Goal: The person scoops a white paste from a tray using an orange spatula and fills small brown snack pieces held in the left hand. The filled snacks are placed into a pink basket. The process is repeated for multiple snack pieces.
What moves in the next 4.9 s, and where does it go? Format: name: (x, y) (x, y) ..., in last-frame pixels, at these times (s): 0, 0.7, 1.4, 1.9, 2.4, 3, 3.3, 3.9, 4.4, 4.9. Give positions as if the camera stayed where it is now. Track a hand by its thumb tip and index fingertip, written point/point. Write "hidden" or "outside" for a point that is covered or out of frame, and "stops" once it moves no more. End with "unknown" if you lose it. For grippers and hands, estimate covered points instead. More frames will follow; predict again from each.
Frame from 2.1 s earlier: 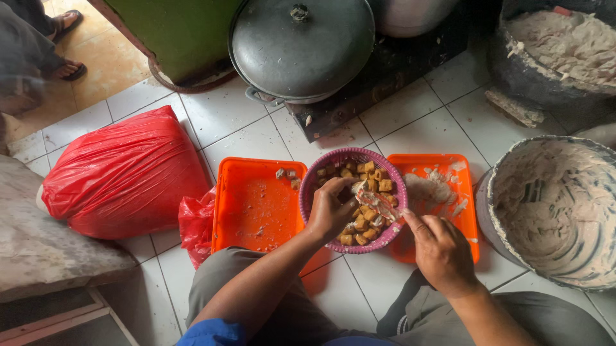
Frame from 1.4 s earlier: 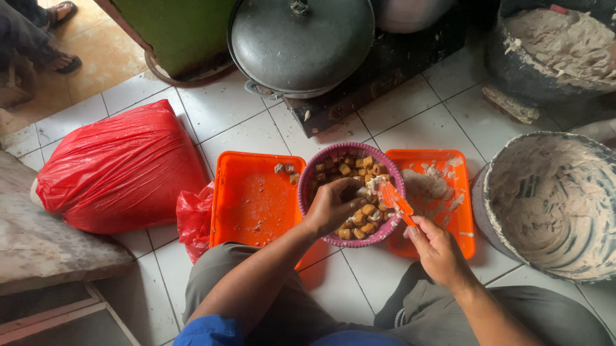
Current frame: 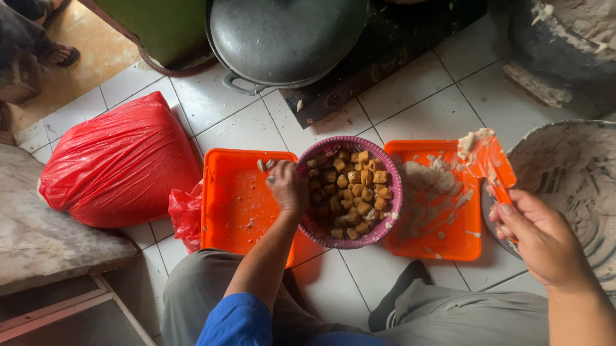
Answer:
orange spatula: (493, 168) (477, 170) (379, 203) (394, 197) (392, 201) (390, 200) (397, 191) (424, 188) (426, 212) (408, 242)
brown fried tofu piece: hidden (368, 191) (369, 223) (366, 224) (370, 225) (370, 223) (365, 217) (339, 198) stops
left hand: (298, 174)/(296, 161) (378, 194)/(376, 186) (359, 234)/(368, 212) (363, 234)/(357, 208) (367, 241)/(364, 222) (368, 230)/(367, 231) (360, 221)/(363, 224) (339, 198)/(339, 200) (343, 201)/(343, 203) (339, 198)/(339, 199)
right hand: (505, 208)/(488, 197) (475, 204)/(466, 201) (370, 236)/(370, 223) (381, 230)/(381, 220) (384, 233)/(384, 223) (380, 236)/(383, 223) (384, 226)/(384, 220) (433, 197)/(434, 193) (442, 212)/(437, 216) (419, 241)/(419, 238)

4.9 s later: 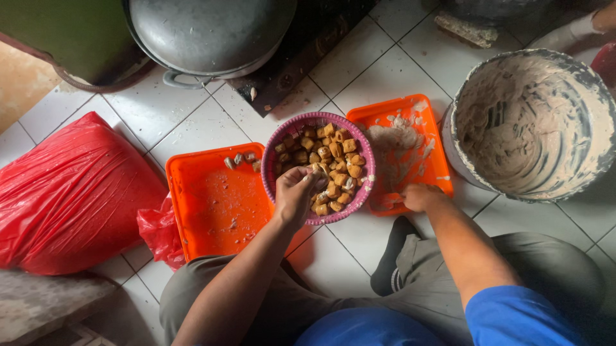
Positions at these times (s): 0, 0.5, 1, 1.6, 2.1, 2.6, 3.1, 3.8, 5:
orange spatula: (389, 200) (398, 156) (356, 165) (346, 171) (349, 171) (382, 159) (368, 184) (382, 167) (359, 175)
brown fried tofu piece: (317, 171) (328, 169) (327, 170) (326, 167) (327, 169) (327, 167) (339, 189) (330, 172) (321, 160)
left hand: (316, 173)/(316, 174) (328, 171)/(327, 172) (327, 171)/(326, 174) (317, 166)/(321, 167) (316, 168)/(322, 170) (314, 167)/(320, 170) (338, 194)/(338, 197) (316, 171)/(321, 173) (325, 167)/(317, 156)
right hand: (399, 196)/(398, 194) (417, 169)/(405, 169) (371, 185)/(364, 188) (367, 193)/(357, 170) (385, 183)/(369, 164) (415, 171)/(399, 152) (395, 191)/(380, 180) (419, 173)/(402, 158) (371, 211)/(360, 202)

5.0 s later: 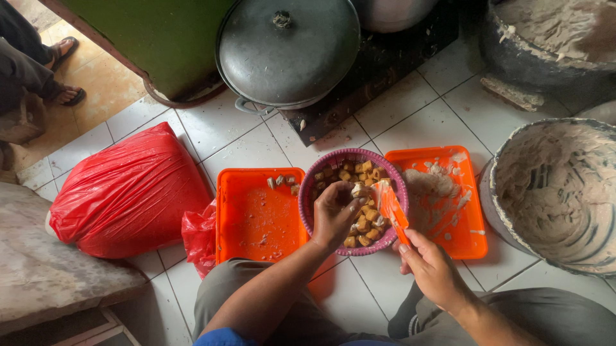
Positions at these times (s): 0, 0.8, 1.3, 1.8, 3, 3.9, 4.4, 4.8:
orange spatula: (394, 211) (427, 210) (424, 229) (437, 241) (421, 215) (415, 213) (413, 218) (409, 218)
brown fried tofu piece: (359, 191) (358, 200) (362, 203) (363, 200) (376, 202) stops
left hand: (362, 199)/(356, 187) (363, 208)/(355, 195) (366, 210)/(358, 198) (368, 209)/(360, 197) (374, 210)/(372, 201) (370, 205)/(371, 201) (371, 206)/(369, 200) (372, 207)/(371, 205)
right hand: (401, 248)/(391, 238) (442, 212)/(437, 212) (436, 230)/(431, 230) (449, 244)/(457, 251) (434, 239)/(431, 236) (429, 237)/(431, 231) (426, 239)/(428, 233) (424, 238)/(426, 233)

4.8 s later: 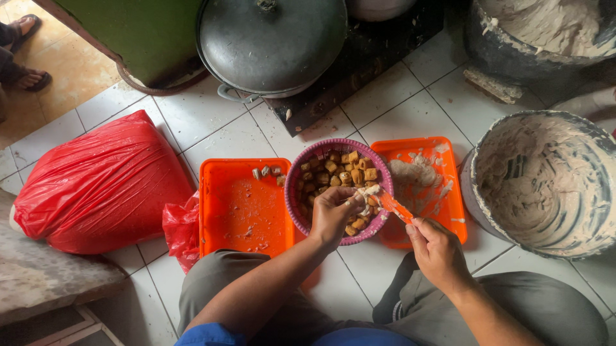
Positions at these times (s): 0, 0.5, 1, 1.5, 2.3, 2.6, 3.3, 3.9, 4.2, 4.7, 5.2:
orange spatula: (396, 207) (391, 207) (385, 203) (403, 195) (392, 207) (383, 204) (492, 167) (484, 168) (508, 170) (503, 166) (409, 180)
brown fried tofu piece: (361, 195) (360, 196) (360, 196) (361, 194) (364, 196) (363, 201) (236, 178) (252, 170) stops
brown fried tofu piece: hidden hidden hidden hidden hidden hidden hidden hidden hidden (367, 164) (388, 193)
left hand: (359, 197)/(358, 195) (357, 196)/(355, 197) (354, 197)/(353, 198) (350, 194)/(350, 196) (359, 201)/(352, 189) (364, 205)/(362, 187) (235, 166)/(224, 169) (252, 177)/(243, 161) (273, 170)/(260, 152) (372, 185)/(373, 167) (383, 199)/(382, 188)
right hand: (409, 227)/(411, 222) (406, 228)/(410, 221) (412, 225)/(405, 204) (437, 220)/(422, 196) (404, 230)/(401, 212) (407, 229)/(403, 210) (492, 200)/(485, 200) (488, 198)/(481, 201) (509, 201)/(501, 202) (506, 198)/(496, 201) (402, 211)/(401, 194)

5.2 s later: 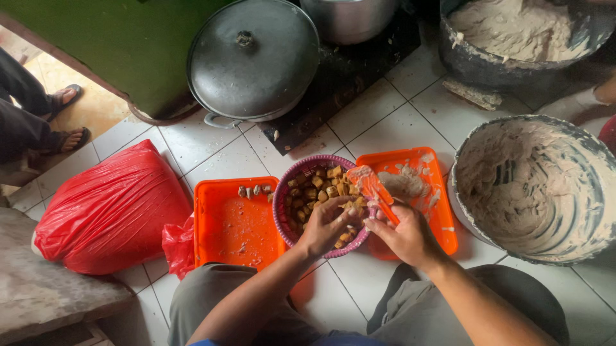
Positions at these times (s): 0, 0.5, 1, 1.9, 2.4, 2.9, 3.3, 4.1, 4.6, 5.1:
orange spatula: (374, 191) (354, 208) (344, 217) (414, 211) (413, 226) (392, 244) (406, 195) (355, 207) (350, 215) (371, 226)
brown fried tofu piece: (358, 205) (339, 225) (333, 232) (315, 234) (332, 227) (331, 229) (347, 210) (332, 206) (321, 202) (335, 229)
left hand: (353, 211)/(355, 200) (338, 239)/(334, 223) (336, 242)/(331, 229) (311, 238)/(312, 238) (331, 230)/(330, 230) (329, 232)/(325, 233) (346, 214)/(343, 214) (327, 211)/(330, 211) (315, 206)/(318, 208) (320, 232)/(322, 234)
right hand: (369, 221)/(368, 205) (352, 236)/(346, 234) (344, 241)/(337, 235) (428, 216)/(425, 213) (423, 222)/(417, 220) (402, 242)/(406, 248) (433, 212)/(424, 213) (375, 230)/(374, 218) (391, 246)/(374, 221) (398, 237)/(392, 246)

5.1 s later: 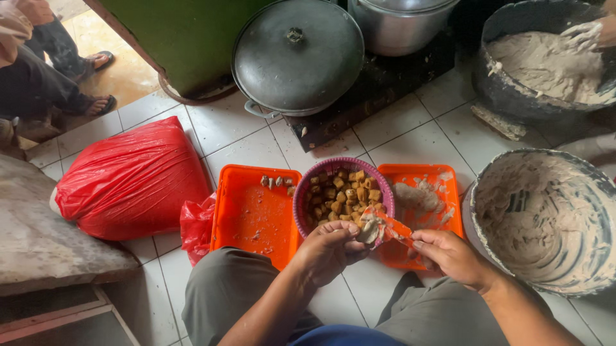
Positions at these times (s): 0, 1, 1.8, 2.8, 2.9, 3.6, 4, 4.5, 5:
orange spatula: (394, 231) (378, 231) (394, 222) (392, 221) (391, 222) (402, 223) (397, 222) (434, 178) (433, 183)
brown fried tofu piece: (366, 228) (358, 226) (363, 212) (358, 204) (358, 203) (360, 216) (358, 223) (290, 184) (252, 174)
left hand: (351, 229)/(353, 230) (347, 222)/(353, 221) (352, 214)/(354, 214) (358, 215)/(350, 193) (361, 217)/(351, 193) (358, 226)/(346, 190) (353, 230)/(346, 195) (294, 182)/(283, 174) (251, 172)/(238, 161)
right hand: (420, 245)/(412, 253) (417, 255)/(400, 232) (412, 249)/(402, 244) (410, 257)/(402, 249) (407, 259)/(399, 250) (431, 263)/(422, 249) (426, 253)/(419, 240) (458, 210)/(450, 200) (460, 213)/(457, 203)

